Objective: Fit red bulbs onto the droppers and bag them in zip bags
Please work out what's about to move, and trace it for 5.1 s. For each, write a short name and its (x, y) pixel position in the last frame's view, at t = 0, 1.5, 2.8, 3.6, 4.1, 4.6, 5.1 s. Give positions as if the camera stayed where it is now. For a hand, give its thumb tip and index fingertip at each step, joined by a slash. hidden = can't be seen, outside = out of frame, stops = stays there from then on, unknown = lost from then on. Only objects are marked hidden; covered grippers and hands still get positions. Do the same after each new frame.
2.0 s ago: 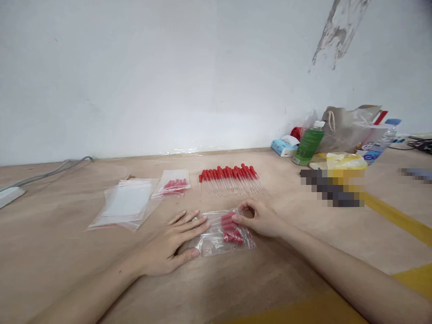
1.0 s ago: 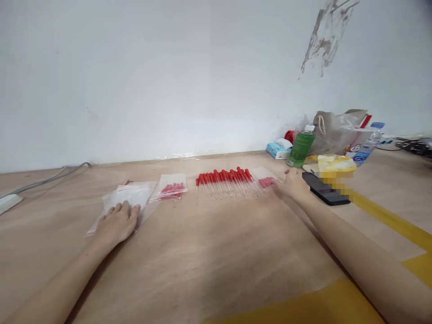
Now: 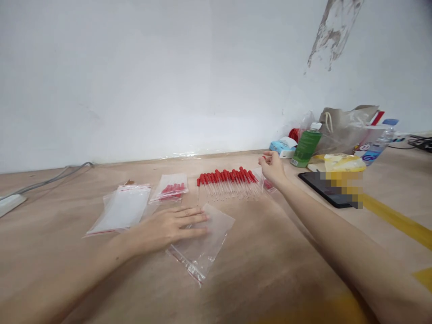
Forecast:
clear zip bag: (202, 241) hidden (213, 228) (215, 229) (206, 233) (213, 230) (213, 229)
red-bulb dropper: (262, 174) (241, 213) (221, 230) (216, 236) stops
red-bulb dropper: hidden hidden hidden hidden hidden (226, 183) (244, 205)
right hand: (260, 159)/(263, 155) (251, 196)/(255, 197) (237, 225)/(232, 226) (234, 210)/(239, 214) unknown

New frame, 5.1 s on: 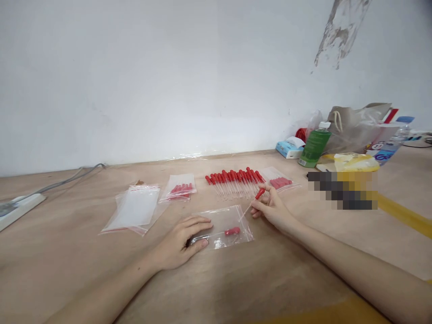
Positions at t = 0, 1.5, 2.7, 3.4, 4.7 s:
red-bulb dropper: (252, 204) (223, 228) (223, 228) (223, 228) hidden
red-bulb dropper: hidden hidden (267, 204) (235, 220) (225, 223)
left hand: (206, 242)/(216, 227) (207, 245)/(207, 232) (205, 240)/(216, 226) (206, 243)/(215, 217) (206, 245)/(216, 222)
right hand: (251, 200)/(258, 188) (247, 201)/(246, 201) (274, 185)/(277, 188) (247, 218)/(246, 215) (244, 232)/(240, 220)

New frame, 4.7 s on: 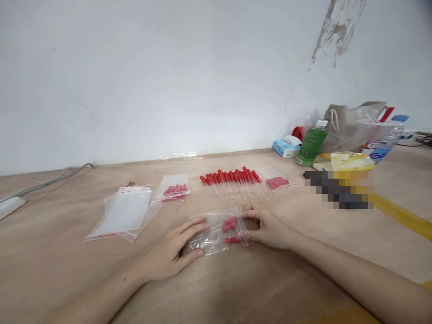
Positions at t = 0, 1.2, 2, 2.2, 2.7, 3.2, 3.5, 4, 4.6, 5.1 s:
red-bulb dropper: hidden hidden (244, 181) (255, 173) (242, 210) (222, 221) (217, 224) stops
red-bulb dropper: hidden hidden hidden hidden hidden hidden hidden (250, 178) (258, 201) (234, 210)
left hand: (200, 251)/(211, 226) (199, 251)/(211, 231) (199, 251)/(211, 230) (199, 250)/(210, 227) (199, 249)/(209, 221) (201, 249)/(211, 221) (201, 250)/(212, 226) (200, 250)/(211, 227) (200, 250)/(211, 228) (200, 249)/(205, 216)

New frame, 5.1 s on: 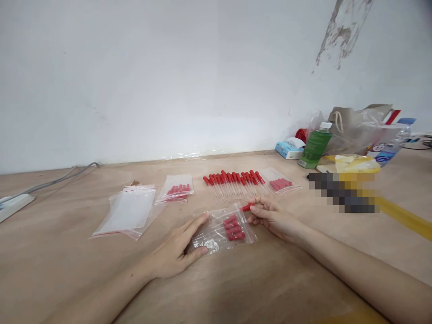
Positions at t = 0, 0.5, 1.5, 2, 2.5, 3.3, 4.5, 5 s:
clear zip bag: (225, 228) (223, 228) (224, 228) (258, 186) (278, 179) (281, 179) stops
clear zip bag: (132, 209) (132, 209) (132, 209) (132, 209) (134, 203) (215, 237) (215, 229) (219, 227)
red-bulb dropper: (238, 211) (231, 212) (221, 219) hidden hidden hidden hidden hidden
left hand: (204, 248)/(209, 216) (204, 249)/(210, 216) (206, 249)/(217, 225) (187, 220)/(192, 211) (144, 204)/(135, 199) (203, 248)/(214, 226) (207, 250)/(215, 227) (199, 239)/(207, 228)
right hand: (251, 207)/(252, 204) (243, 203)/(244, 208) (237, 208)/(239, 214) (275, 177)/(277, 181) (288, 178)/(300, 176) (263, 197)/(263, 197) (254, 268)/(229, 240) (250, 228)/(243, 225)

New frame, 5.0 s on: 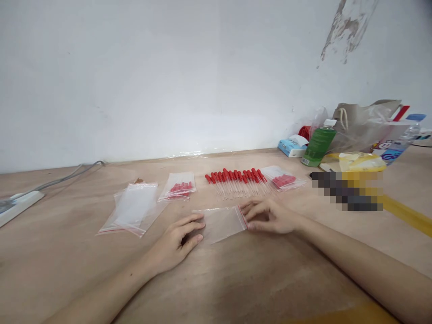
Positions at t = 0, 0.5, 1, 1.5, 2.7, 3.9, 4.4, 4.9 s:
red-bulb dropper: hidden (258, 178) (253, 193) (232, 222) (218, 222) stops
red-bulb dropper: hidden hidden hidden hidden (247, 182) (256, 198) (234, 211) hidden
left hand: (200, 235)/(208, 225) (201, 238)/(209, 224) (199, 234)/(206, 221) (196, 235)/(203, 216) (197, 234)/(203, 215) (197, 234)/(204, 218) (197, 234)/(203, 211) (198, 233)/(204, 209)
right hand: (250, 225)/(244, 222) (250, 170)/(252, 171) (262, 171)/(265, 176) (248, 213)/(247, 209) (242, 173)/(242, 174) (264, 184)/(267, 185) (243, 208)/(248, 205) unknown

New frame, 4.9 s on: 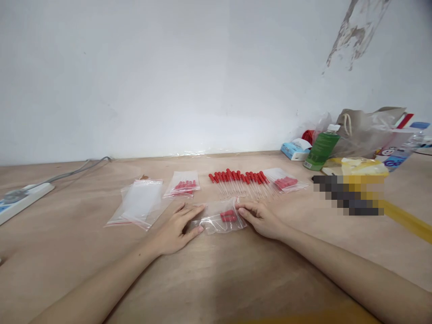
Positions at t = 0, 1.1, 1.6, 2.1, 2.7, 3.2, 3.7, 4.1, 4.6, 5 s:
red-bulb dropper: hidden (245, 177) (255, 195) (233, 206) (219, 211) stops
red-bulb dropper: hidden hidden hidden hidden hidden (249, 182) (254, 178) (258, 203) (257, 202) (249, 210)

